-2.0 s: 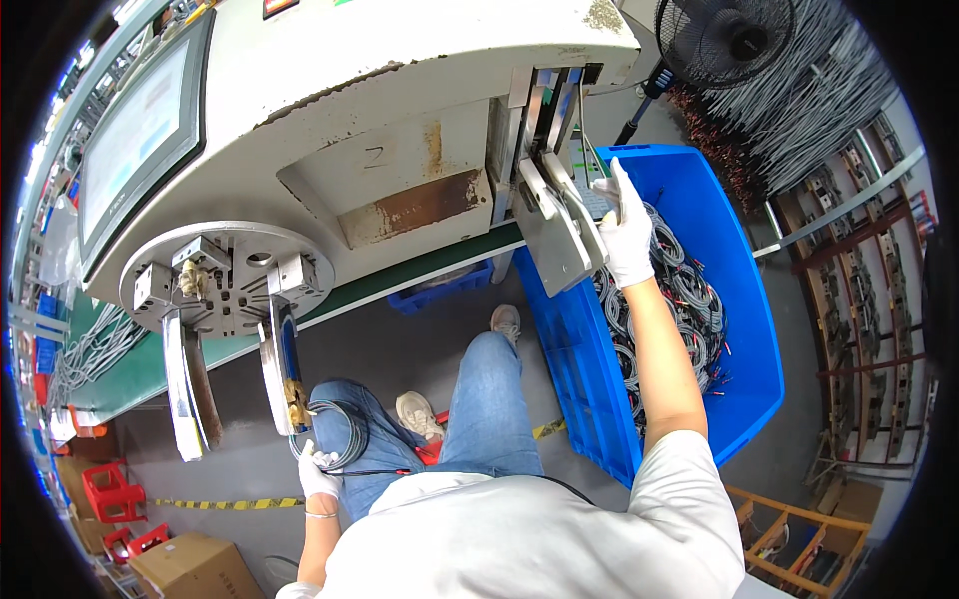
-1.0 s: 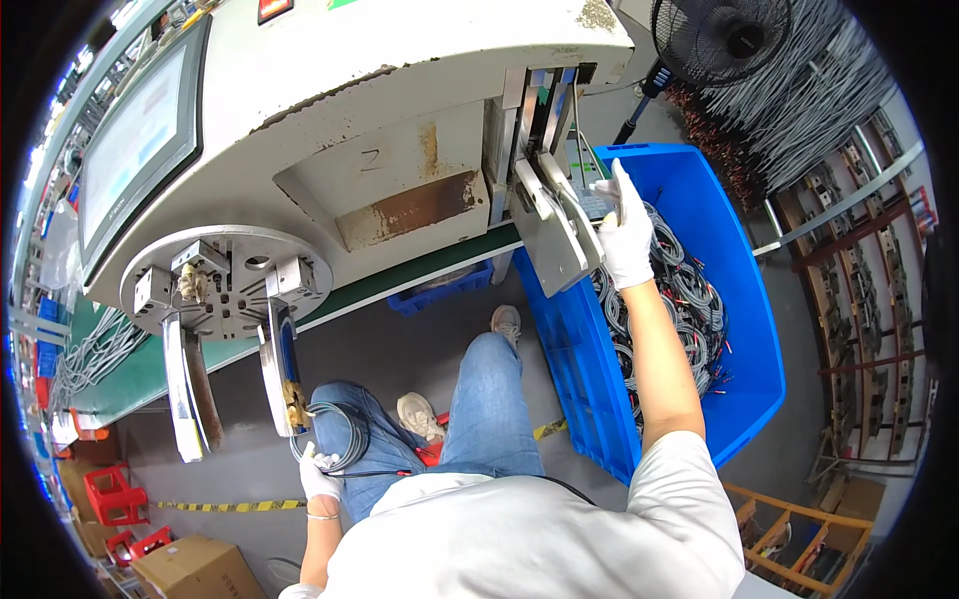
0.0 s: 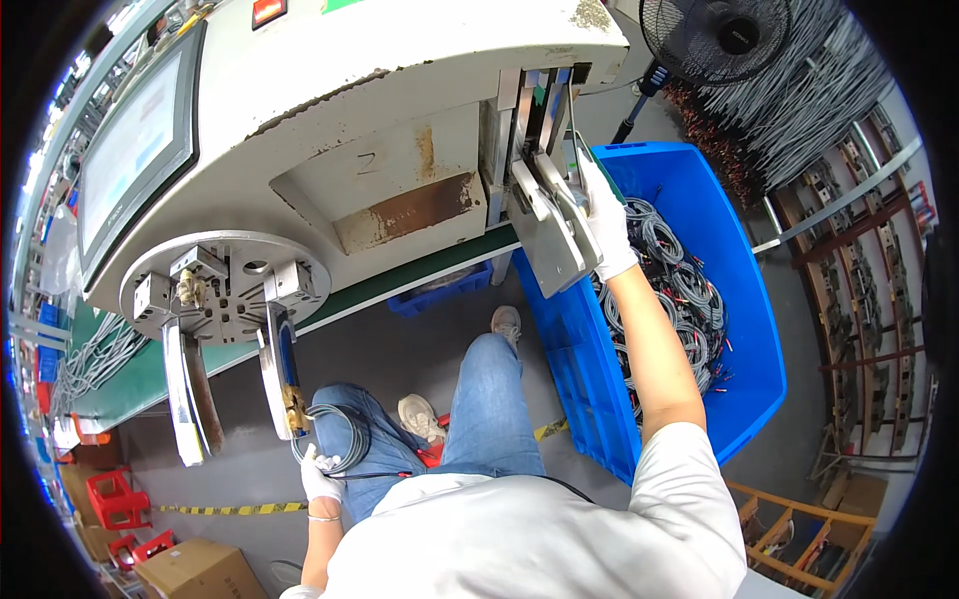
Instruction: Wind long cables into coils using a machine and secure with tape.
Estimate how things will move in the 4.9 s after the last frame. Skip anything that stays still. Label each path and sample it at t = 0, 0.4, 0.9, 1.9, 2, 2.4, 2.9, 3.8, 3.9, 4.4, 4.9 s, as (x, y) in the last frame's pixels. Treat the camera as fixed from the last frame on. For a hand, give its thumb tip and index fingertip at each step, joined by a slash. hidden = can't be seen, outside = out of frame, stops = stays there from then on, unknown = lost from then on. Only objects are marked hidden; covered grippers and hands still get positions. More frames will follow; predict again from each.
coiled grey cable: (331, 440) (331, 440) (332, 440) (333, 439) (332, 441) (333, 440) (332, 438) (332, 439) (333, 438) (345, 432) (437, 465)
left hand: (307, 444)/(310, 463) (308, 444)/(312, 464) (308, 444)/(312, 462) (308, 443)/(312, 464) (307, 444)/(312, 464) (307, 444)/(312, 464) (307, 442)/(312, 462) (307, 442)/(312, 463) (307, 442)/(312, 462) (323, 435)/(331, 446) (419, 464)/(404, 456)
right hand: (586, 206)/(580, 154) (620, 196)/(616, 142) (613, 200)/(610, 145) (616, 198)/(614, 144) (615, 197)/(613, 143) (622, 225)/(626, 169) (621, 216)/(627, 157) (613, 246)/(612, 189) (611, 249)/(610, 193) (640, 245)/(664, 196) (455, 480)/(429, 428)

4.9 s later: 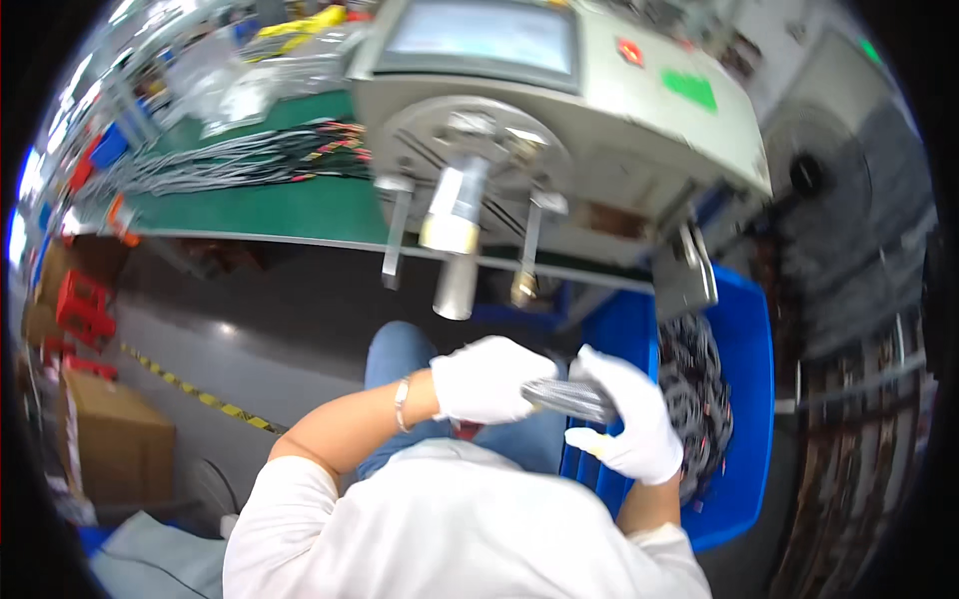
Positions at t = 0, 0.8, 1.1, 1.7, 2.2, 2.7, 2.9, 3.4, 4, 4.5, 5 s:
coiled grey cable: (569, 400) (619, 420) (637, 443) (720, 382) (725, 229) (726, 228) (730, 234) (614, 372) (583, 382) (575, 393) (577, 390)
left hand: (540, 401)/(531, 389) (617, 382)/(609, 384) (648, 401)/(635, 408) (698, 343)/(711, 303) (706, 235)/(695, 223) (704, 222)/(691, 219) (703, 248)/(698, 236) (588, 372)/(600, 332) (567, 384)/(559, 374) (561, 416)/(541, 413) (578, 412)/(557, 414)
right hand: (584, 414)/(599, 359) (625, 384)/(646, 325) (643, 367)/(651, 354) (746, 289)/(733, 302) (729, 231)/(722, 240) (728, 229)/(719, 232) (747, 245)/(745, 237) (638, 363)/(631, 340) (601, 392)/(604, 384) (574, 419)/(583, 414) (585, 373)/(590, 370)

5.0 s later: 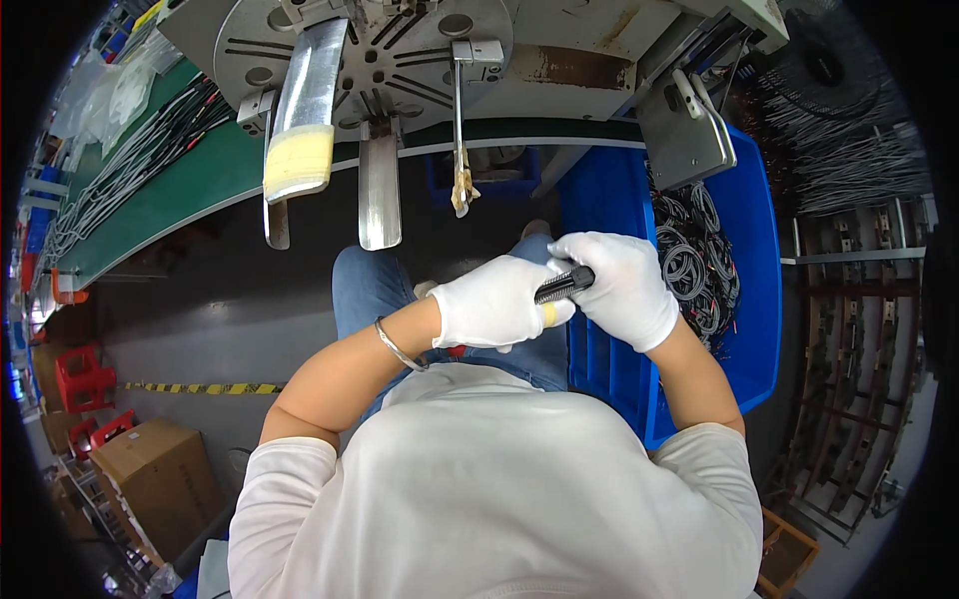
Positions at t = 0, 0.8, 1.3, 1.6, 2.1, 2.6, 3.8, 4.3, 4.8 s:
coiled grey cable: (560, 286) (544, 284) (548, 299) (536, 323) (449, 291) (450, 297) stops
left hand: (567, 315)/(543, 319) (565, 301)/(537, 320) (566, 318)/(530, 334) (562, 324)/(532, 339) (449, 279)/(433, 303) (448, 288)/(433, 309) stops
right hand: (565, 263)/(572, 258) (541, 279)/(537, 259) (550, 298)/(534, 266) (548, 310)/(534, 279) (707, 167)/(724, 125) (705, 160)/(719, 117) (707, 168)/(723, 126) (696, 160)/(711, 116) (695, 160)/(711, 119)

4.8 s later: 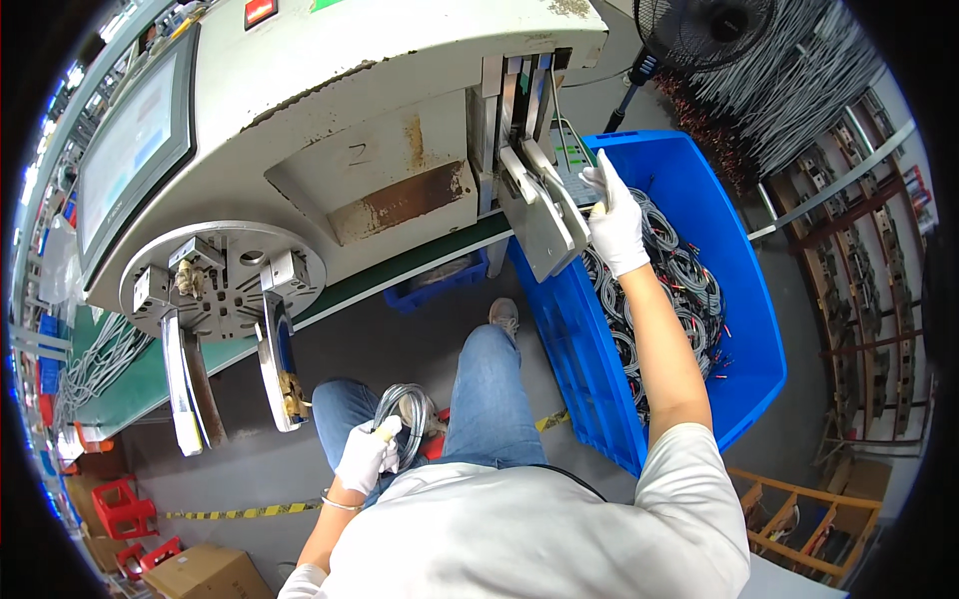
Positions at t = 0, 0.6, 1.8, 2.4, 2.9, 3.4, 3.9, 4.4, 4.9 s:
coiled grey cable: (402, 425) (400, 426) (402, 426) (403, 424) (401, 424) (413, 417) (492, 437) (682, 319) (478, 238)
left hand: (396, 420)/(392, 437) (397, 419)/(390, 440) (397, 421)/(391, 441) (398, 421)/(392, 443) (397, 419)/(390, 441) (417, 422)/(412, 441) (514, 459)/(503, 457) (473, 534)/(388, 496) (437, 351)/(401, 297)

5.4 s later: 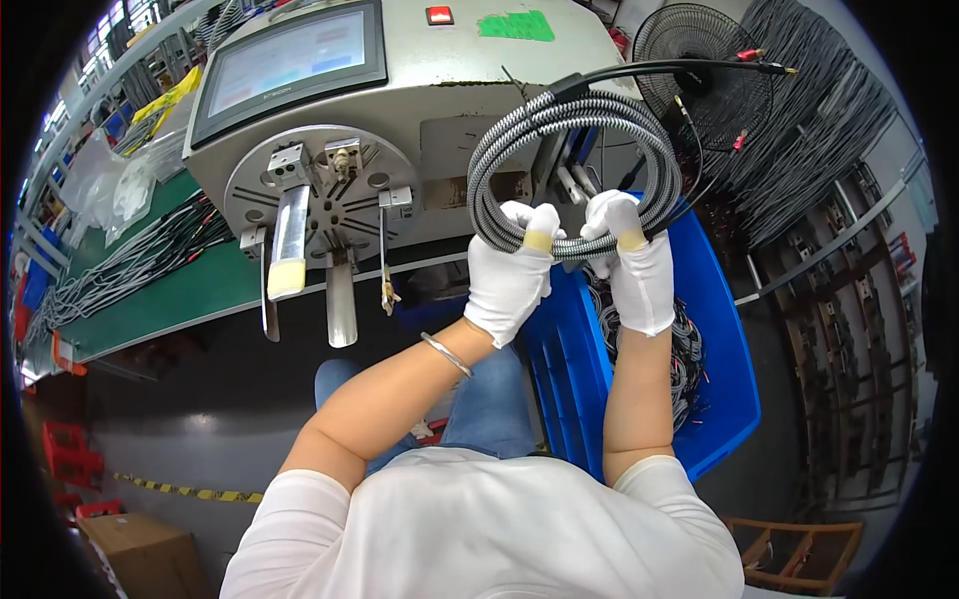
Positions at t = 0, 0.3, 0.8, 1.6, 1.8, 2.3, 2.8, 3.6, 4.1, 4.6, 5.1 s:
coiled grey cable: (574, 174) (600, 186) (612, 149) (599, 137) (607, 133) (484, 420) (372, 384) (390, 387) (415, 426) (656, 310) hidden
left hand: (556, 214)/(550, 231) (583, 224)/(576, 249) (582, 181)/(574, 192) (559, 149)/(548, 148) (567, 155)/(552, 156) (470, 432)/(472, 398) (377, 403)/(367, 402) (396, 407)/(382, 394) (416, 415)/(407, 412) (160, 259)/(156, 255) (155, 222)/(157, 220)
right hand: (617, 194)/(601, 221) (620, 198)/(605, 222) (618, 147)/(613, 168) (593, 157)/(593, 154) (612, 155)/(606, 157) (526, 382)/(526, 400) (391, 378)/(379, 337) (407, 407)/(388, 371) (426, 416)/(430, 401) (682, 296)/(691, 275) (719, 284)/(727, 271)

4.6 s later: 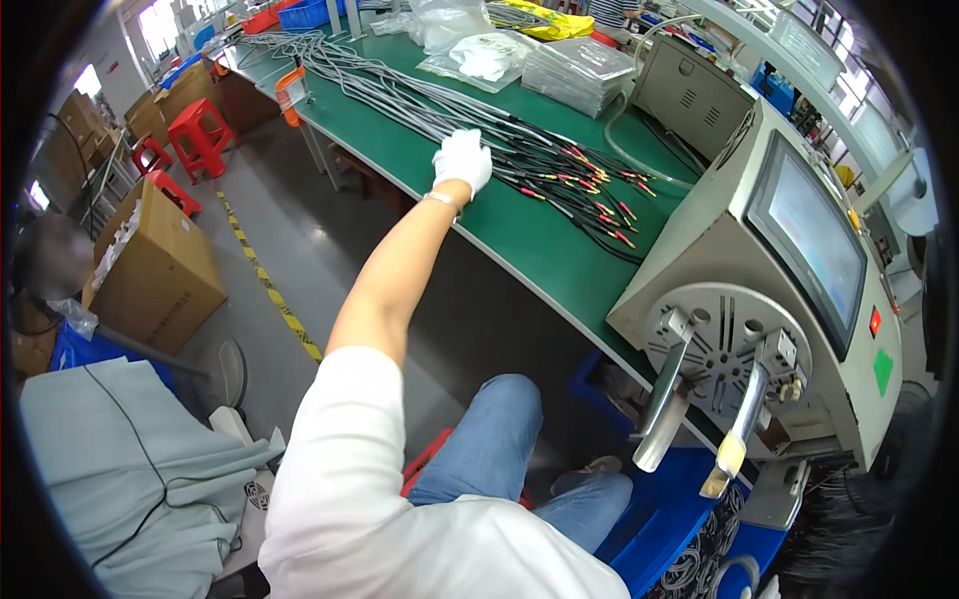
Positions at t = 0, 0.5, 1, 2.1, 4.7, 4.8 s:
long grey cable: hidden (477, 114) (674, 93) (559, 302) (677, 385) (677, 386)
left hand: (484, 150)/(480, 140) (505, 115)/(505, 115) (778, 258)/(806, 257) (768, 377)/(788, 371) (512, 335)/(512, 330) (516, 335)/(516, 331)
right hand: (754, 585)/(769, 577) outside/(788, 597) unknown

